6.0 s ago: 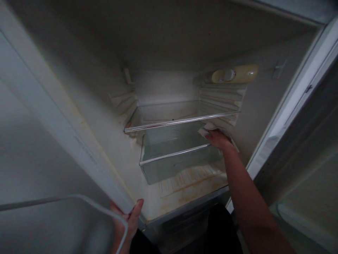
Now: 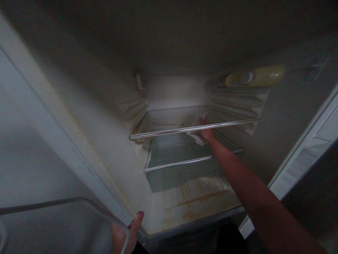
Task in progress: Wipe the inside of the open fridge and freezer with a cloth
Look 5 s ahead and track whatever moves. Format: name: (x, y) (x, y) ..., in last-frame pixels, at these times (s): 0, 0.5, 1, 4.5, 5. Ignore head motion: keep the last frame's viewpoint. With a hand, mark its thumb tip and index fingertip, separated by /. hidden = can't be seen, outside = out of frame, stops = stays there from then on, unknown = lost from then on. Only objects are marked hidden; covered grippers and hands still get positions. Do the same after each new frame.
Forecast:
white cleaning cloth: (200, 134) (188, 133) (188, 133) hidden (186, 148)
right hand: (198, 118)/(195, 118) (187, 138)/(183, 135) (187, 138)/(183, 136) unknown

